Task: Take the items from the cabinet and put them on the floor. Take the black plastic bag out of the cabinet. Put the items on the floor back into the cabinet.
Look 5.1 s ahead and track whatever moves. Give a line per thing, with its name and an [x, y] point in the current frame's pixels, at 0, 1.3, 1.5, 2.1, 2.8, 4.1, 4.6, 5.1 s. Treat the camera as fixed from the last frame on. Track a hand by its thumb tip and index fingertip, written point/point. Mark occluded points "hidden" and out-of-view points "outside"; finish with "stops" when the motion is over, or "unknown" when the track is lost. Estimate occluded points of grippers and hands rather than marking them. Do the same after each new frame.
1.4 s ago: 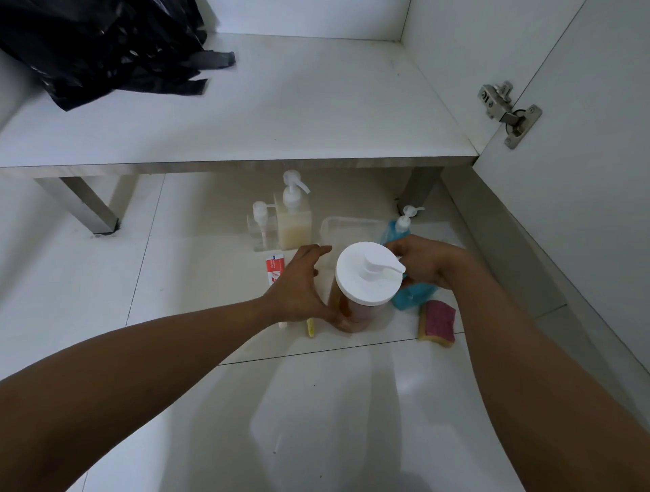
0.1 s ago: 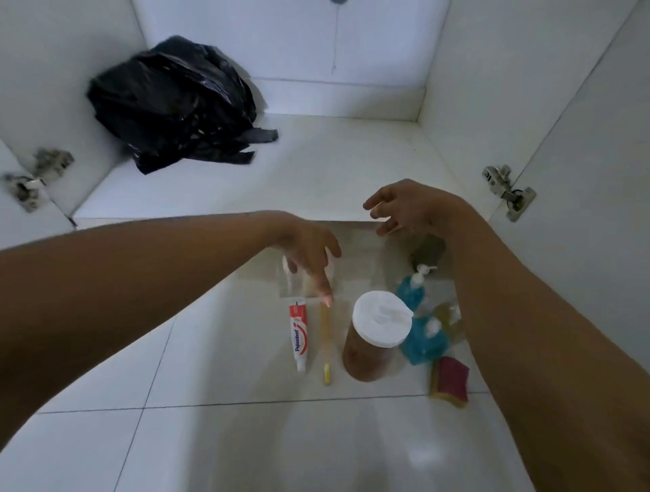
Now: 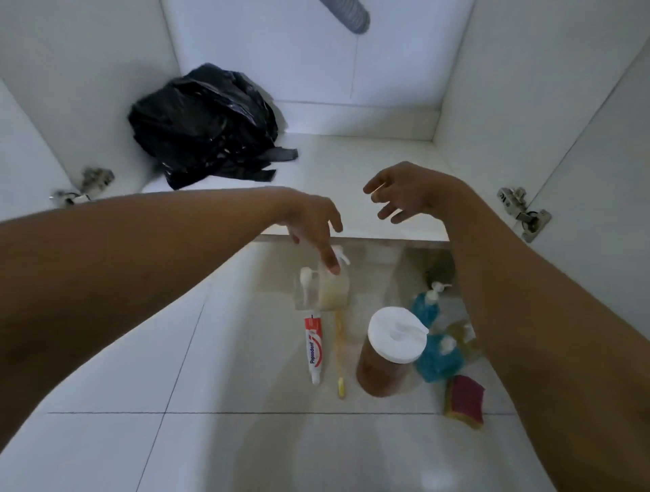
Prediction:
black plastic bag: [205, 124] [215, 122] [212, 130] [213, 171] [184, 275] [184, 317] stops
left hand: [342, 271]/[342, 228] [205, 150]/[196, 159] [204, 169]/[196, 171] [191, 222]/[180, 201] [179, 337]/[153, 344] [232, 295]/[213, 279] [319, 271]/[313, 269] [359, 311]/[350, 308]
right hand: [375, 198]/[366, 198] [220, 146]/[245, 130] [225, 150]/[252, 138] [198, 237]/[204, 203] [185, 341]/[182, 323] [266, 327]/[261, 309] [350, 267]/[339, 266] [405, 309]/[403, 314]

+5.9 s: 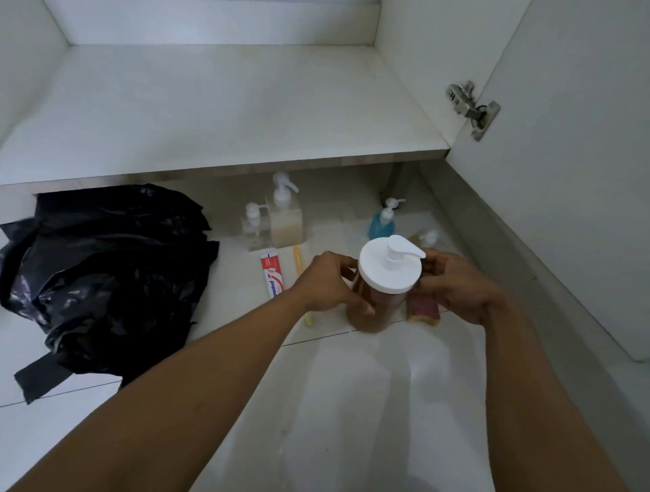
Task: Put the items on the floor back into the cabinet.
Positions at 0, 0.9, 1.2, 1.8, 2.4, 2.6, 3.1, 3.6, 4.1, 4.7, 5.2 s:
large amber pump bottle with white lid: [382, 286] [422, 296] stops
red and white toothpaste tube: [273, 277] [273, 277] [273, 277] [273, 277] [273, 277] [267, 280] [248, 308] [241, 298] [233, 264] [321, 259] [314, 279]
yellow toothbrush: [301, 270] [301, 270] [301, 270] [301, 270] [301, 270] [301, 270] [298, 293] [287, 312] [291, 275] [339, 241] [332, 274]
left hand: [373, 312]/[366, 274] [364, 282]/[345, 252] [314, 270]/[298, 253] [308, 274]/[318, 271] [274, 291]/[287, 276] [253, 311]/[279, 287] [253, 311]/[236, 298] [256, 286]/[237, 287] [239, 239]/[231, 245] [324, 235]/[314, 242] [324, 255]/[303, 246]
right hand: [409, 291]/[394, 259] [425, 217]/[408, 215] [334, 237]/[333, 234] [339, 268]/[355, 249] [318, 261]/[316, 253] [285, 300]/[289, 296] [304, 322]/[296, 314] [299, 333]/[292, 324] [289, 268]/[289, 266] [336, 234]/[342, 232] [327, 256]/[336, 245]

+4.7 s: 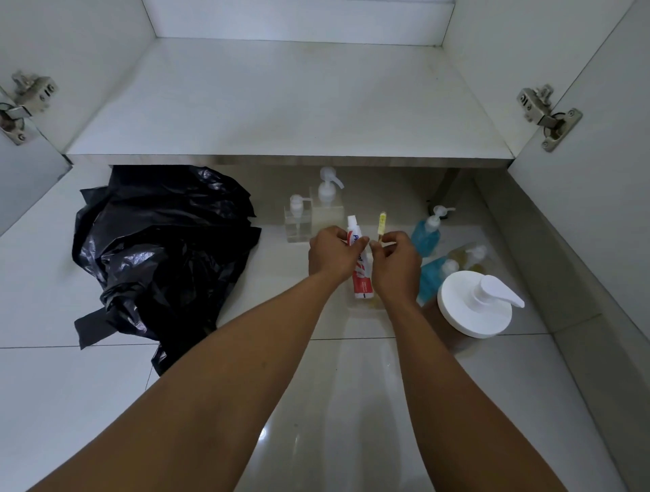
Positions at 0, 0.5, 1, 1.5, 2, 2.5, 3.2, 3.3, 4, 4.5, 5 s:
red and white toothpaste tube: [359, 260] [350, 274] [349, 278] [348, 278] [347, 280] [340, 286] outside outside hidden hidden hidden
yellow toothbrush: [380, 243] [368, 275] [364, 276] [360, 274] [362, 277] [356, 280] outside outside hidden hidden hidden
clear plastic container: [368, 289] [368, 289] [368, 289] [368, 289] [368, 289] [351, 300] outside hidden hidden hidden hidden
left hand: [364, 236]/[353, 242] [362, 257]/[342, 245] [352, 259]/[345, 243] [349, 258]/[348, 243] [347, 267]/[331, 245] [335, 280]/[330, 269] outside outside unknown
right hand: [377, 237]/[384, 236] [364, 258]/[376, 248] [355, 266]/[366, 257] [354, 266]/[366, 259] [355, 266]/[369, 261] [374, 281]/[388, 267] outside outside unknown

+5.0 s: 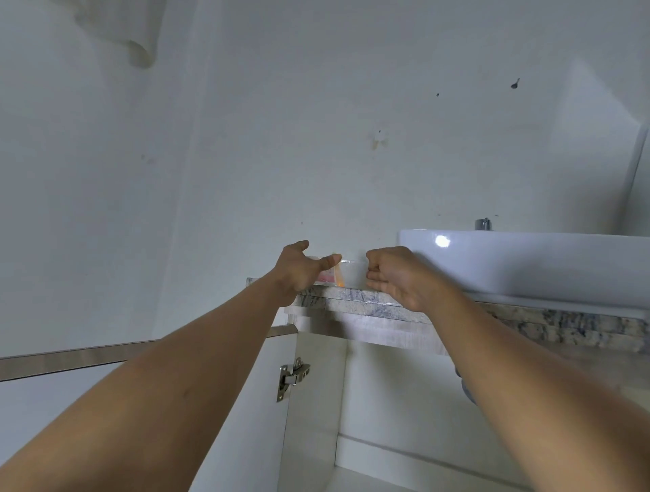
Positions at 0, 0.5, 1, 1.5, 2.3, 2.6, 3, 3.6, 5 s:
left hand: [342, 254]/[306, 242] [319, 251]/[307, 258] [310, 257]/[307, 248] [461, 366]/[456, 376] unknown
right hand: [368, 268]/[367, 262] [365, 274]/[358, 260] [370, 278]/[364, 251] [521, 424]/[502, 396] unknown

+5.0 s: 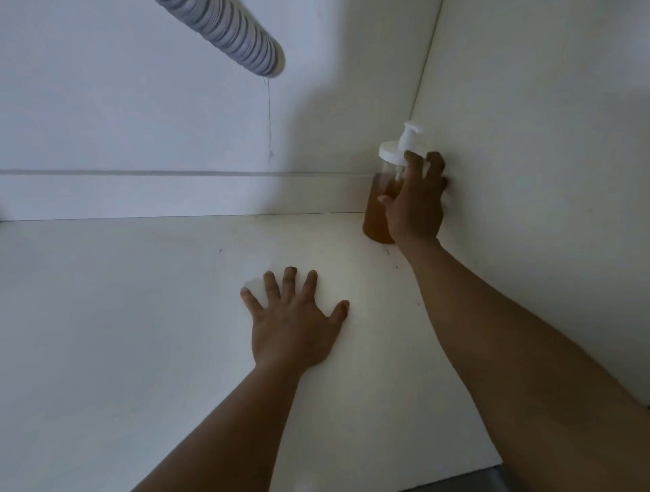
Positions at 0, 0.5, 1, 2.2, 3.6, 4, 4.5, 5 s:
small clear pump bottle: hidden hidden hidden outside [266, 449] [290, 308] [306, 274] [304, 273]
cream square pump bottle: outside outside outside outside outside [437, 319] [406, 239] [403, 231]
left hand: [344, 298]/[312, 264] [345, 299]/[311, 265] [326, 357]/[313, 326] outside [292, 400]/[259, 356] [300, 298]/[265, 261] [309, 279]/[279, 247] [309, 280]/[280, 246]
right hand: [385, 199]/[407, 159] [374, 223]/[391, 181] [394, 411]/[384, 390] outside outside/[519, 410] [429, 301]/[472, 274] [399, 227]/[431, 209] [400, 235]/[414, 207]

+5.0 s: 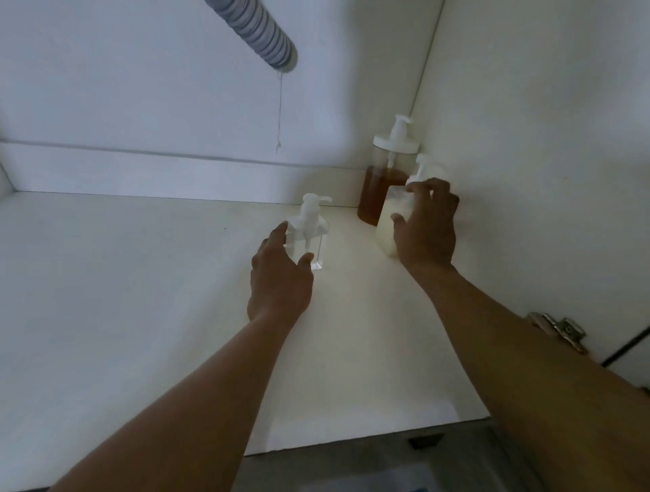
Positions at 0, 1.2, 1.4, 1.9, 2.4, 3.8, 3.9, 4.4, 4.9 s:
small clear pump bottle: [307, 236] [348, 246] [383, 238] [412, 233] [413, 225] [432, 231] stops
left hand: [309, 253]/[283, 220] [322, 263]/[320, 240] [318, 262]/[315, 237] [319, 259]/[314, 242] [321, 258]/[315, 246] outside outside outside outside
right hand: [396, 218]/[410, 191] [334, 231]/[359, 214] [373, 218]/[394, 214] [411, 234]/[418, 215] [409, 232]/[411, 208] outside outside outside [557, 491]/[605, 409]

